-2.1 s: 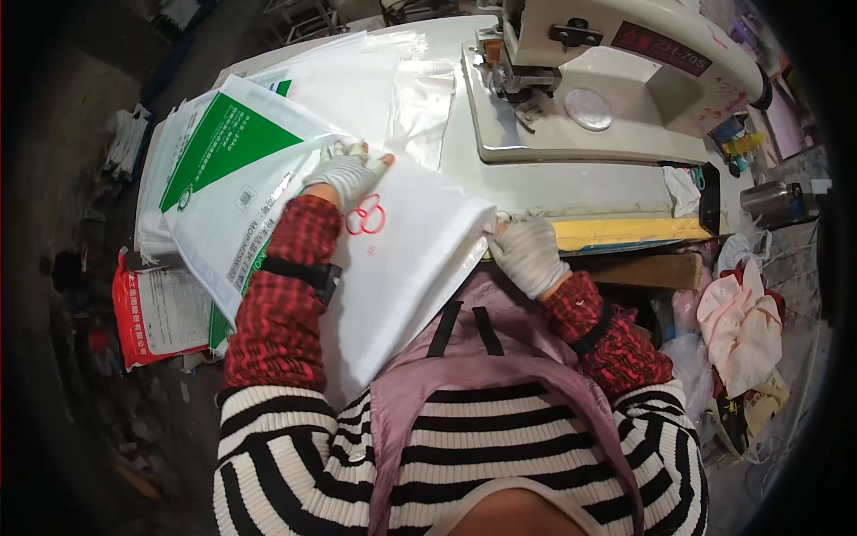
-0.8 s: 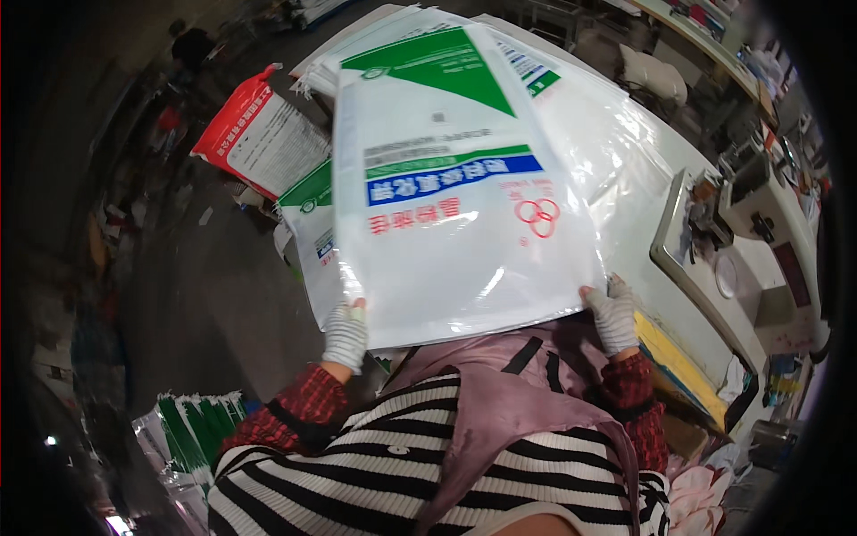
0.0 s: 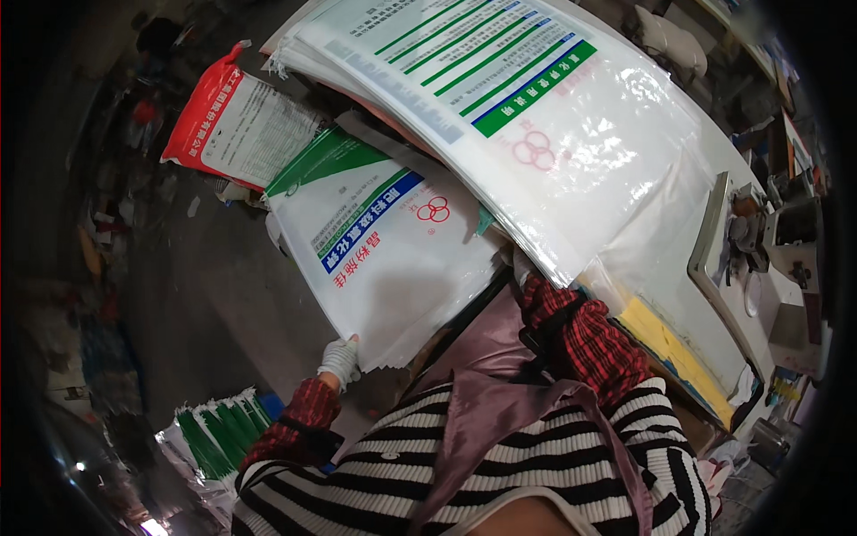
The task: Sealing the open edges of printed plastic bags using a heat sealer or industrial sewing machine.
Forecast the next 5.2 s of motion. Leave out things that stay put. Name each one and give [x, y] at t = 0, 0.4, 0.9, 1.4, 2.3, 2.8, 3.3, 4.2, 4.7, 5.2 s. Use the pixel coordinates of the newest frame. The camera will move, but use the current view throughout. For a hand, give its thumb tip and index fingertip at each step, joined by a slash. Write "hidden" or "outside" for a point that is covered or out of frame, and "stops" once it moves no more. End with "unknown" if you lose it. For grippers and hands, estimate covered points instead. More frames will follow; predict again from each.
white printed plastic bag: [382, 241] [389, 218] stops
white printed plastic bag: [516, 94] [516, 94] [529, 99] [531, 92] [508, 89] [520, 148] [526, 168] [464, 188] [470, 163] [517, 128]
left hand: [356, 333]/[357, 351] [489, 185]/[476, 161] [643, 212]/[638, 210] [641, 180]/[634, 180] [603, 135]/[593, 135] [534, 228]/[520, 233] [543, 271]/[534, 274] [536, 316]/[550, 303] [400, 301]/[378, 266] outside
right hand: [486, 239]/[478, 249] [522, 308]/[519, 314] [672, 245]/[661, 247] [679, 233]/[675, 229] [678, 259]/[683, 251] [652, 247]/[660, 235] [690, 269]/[685, 263] [637, 292]/[632, 288] [636, 302]/[629, 296] [628, 326]/[628, 322]

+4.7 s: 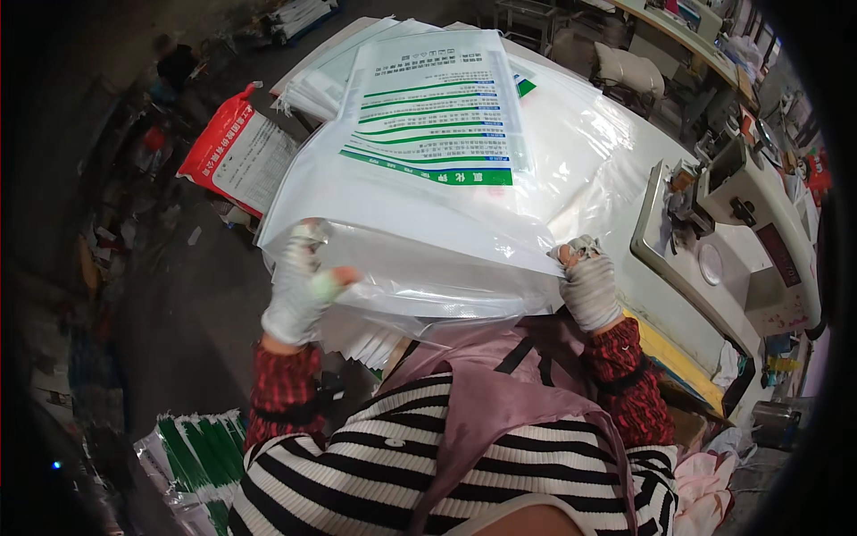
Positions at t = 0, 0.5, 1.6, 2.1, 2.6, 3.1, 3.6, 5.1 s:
white printed plastic bag: [426, 174] [504, 141] [579, 154] [600, 166] [616, 173] [619, 167] [631, 182] [599, 167]
left hand: [357, 246]/[346, 232] [458, 6]/[445, 4] [582, 199]/[579, 188] [587, 304]/[600, 283] [603, 355]/[600, 344] [619, 335]/[615, 331] [627, 321]/[627, 315] [591, 268]/[579, 253]
right hand: [571, 267]/[562, 261] [564, 285]/[565, 283] [637, 227]/[633, 233] [641, 248]/[656, 230] [639, 259]/[651, 239] [639, 250]/[653, 240] [640, 255]/[657, 232] [615, 296]/[605, 284]

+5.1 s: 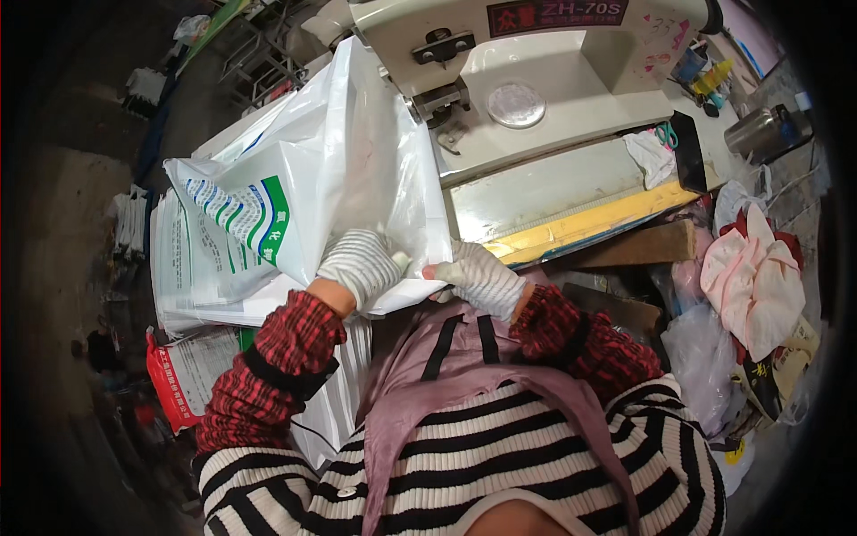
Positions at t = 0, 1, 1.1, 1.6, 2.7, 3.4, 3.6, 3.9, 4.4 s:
white printed plastic bag: [308, 194] [306, 192] [298, 179] [248, 136] [216, 262] [261, 291] [246, 311] [251, 288] [237, 298]
left hand: [400, 261]/[385, 255] [460, 300]/[460, 281] [463, 279]/[462, 266] [401, 158]/[395, 151] [192, 286]/[198, 280] [300, 375]/[308, 364] [315, 381]/[327, 363] [348, 397]/[344, 386] [314, 389]/[316, 385]
right hand: [429, 272]/[419, 264] [443, 231]/[453, 224] [442, 216]/[454, 210] [401, 193]/[415, 190] [379, 336]/[373, 330] [386, 341]/[382, 337] [349, 323]/[332, 316] [327, 284]/[312, 275] [336, 197]/[347, 165]

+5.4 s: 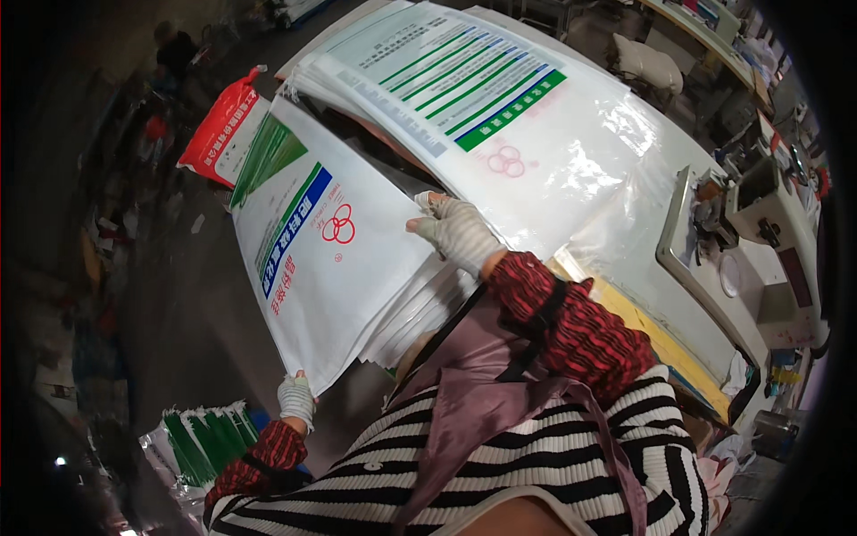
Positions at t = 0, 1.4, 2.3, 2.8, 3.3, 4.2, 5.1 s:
white printed plastic bag: [321, 241] [564, 370] stops
white printed plastic bag: [502, 114] [527, 118] [541, 138] [551, 176] [531, 181] [472, 173] [618, 206]
left hand: [298, 367]/[303, 372] [610, 226]/[605, 215] [581, 202]/[565, 200] [472, 229]/[469, 232] [443, 272]/[447, 253] [379, 238]/[373, 238] [680, 112]/[660, 105]
right hand: [416, 227]/[416, 214] [629, 263]/[621, 265] [559, 257]/[551, 241] [681, 238]/[697, 227] [657, 218]/[662, 211] [596, 285]/[592, 285] [603, 346]/[598, 330]

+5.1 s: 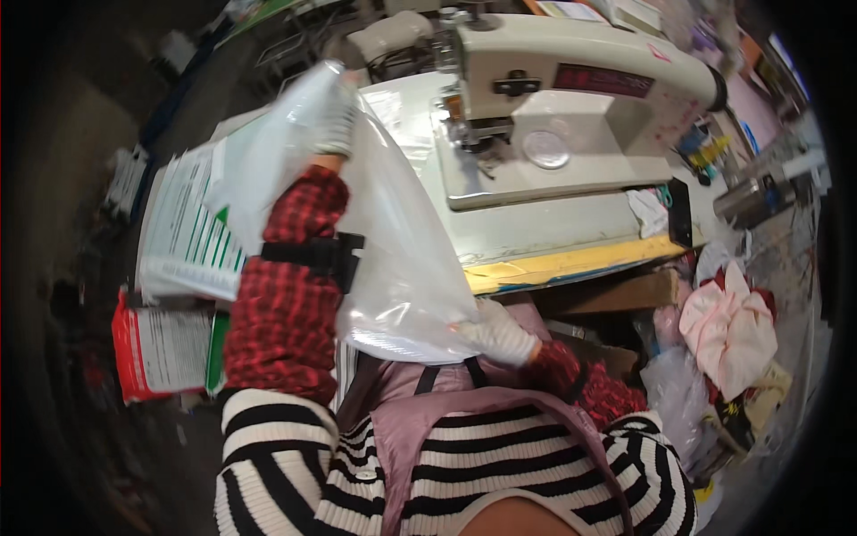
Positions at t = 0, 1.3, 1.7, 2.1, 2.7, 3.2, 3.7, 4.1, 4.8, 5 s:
white printed plastic bag: [362, 214] [361, 190] [352, 201] [362, 195] [366, 185] [345, 179] [365, 129] [331, 196] [340, 167] [337, 172]
left hand: [355, 81]/[344, 92] [454, 258]/[453, 242] [427, 346]/[428, 332] [463, 362]/[458, 351] [500, 333]/[494, 329] [495, 312]/[489, 305] [426, 224]/[429, 213] [455, 252]/[455, 262] [451, 201]/[470, 163] [440, 199]/[448, 168]
right hand: [448, 329]/[441, 316] [462, 210]/[465, 175] [462, 234]/[474, 181] [449, 241]/[450, 217] [455, 209]/[459, 191] [447, 205]/[454, 179] [451, 229]/[456, 205] [446, 237]/[449, 202] [461, 265]/[458, 267] [462, 266]/[461, 264]

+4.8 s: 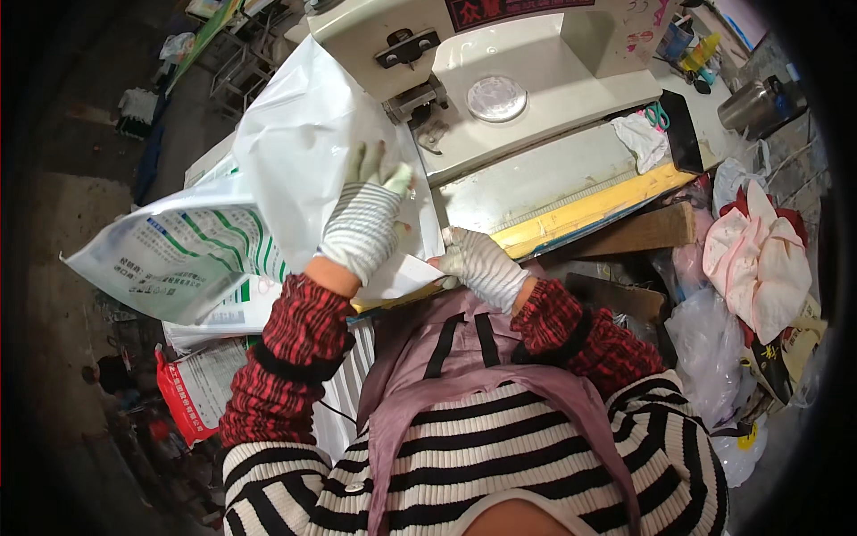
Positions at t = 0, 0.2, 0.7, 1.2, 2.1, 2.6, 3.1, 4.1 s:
white printed plastic bag: [274, 201] [276, 205] [289, 210] [295, 207] [246, 207] [239, 218] [247, 274] [266, 315]
left hand: [402, 193]/[404, 150] [395, 190]/[392, 156] [421, 214]/[422, 210] [457, 295]/[453, 291] [279, 235]/[330, 222] [195, 279]/[203, 278] [264, 299]/[268, 286] [314, 409]/[333, 396]
right hand: [428, 259]/[431, 257] [426, 262]/[431, 256] [440, 195]/[429, 198] [428, 217]/[439, 206] [331, 166]/[327, 159] [375, 193]/[350, 169] [353, 345]/[352, 345] [354, 237]/[348, 224]

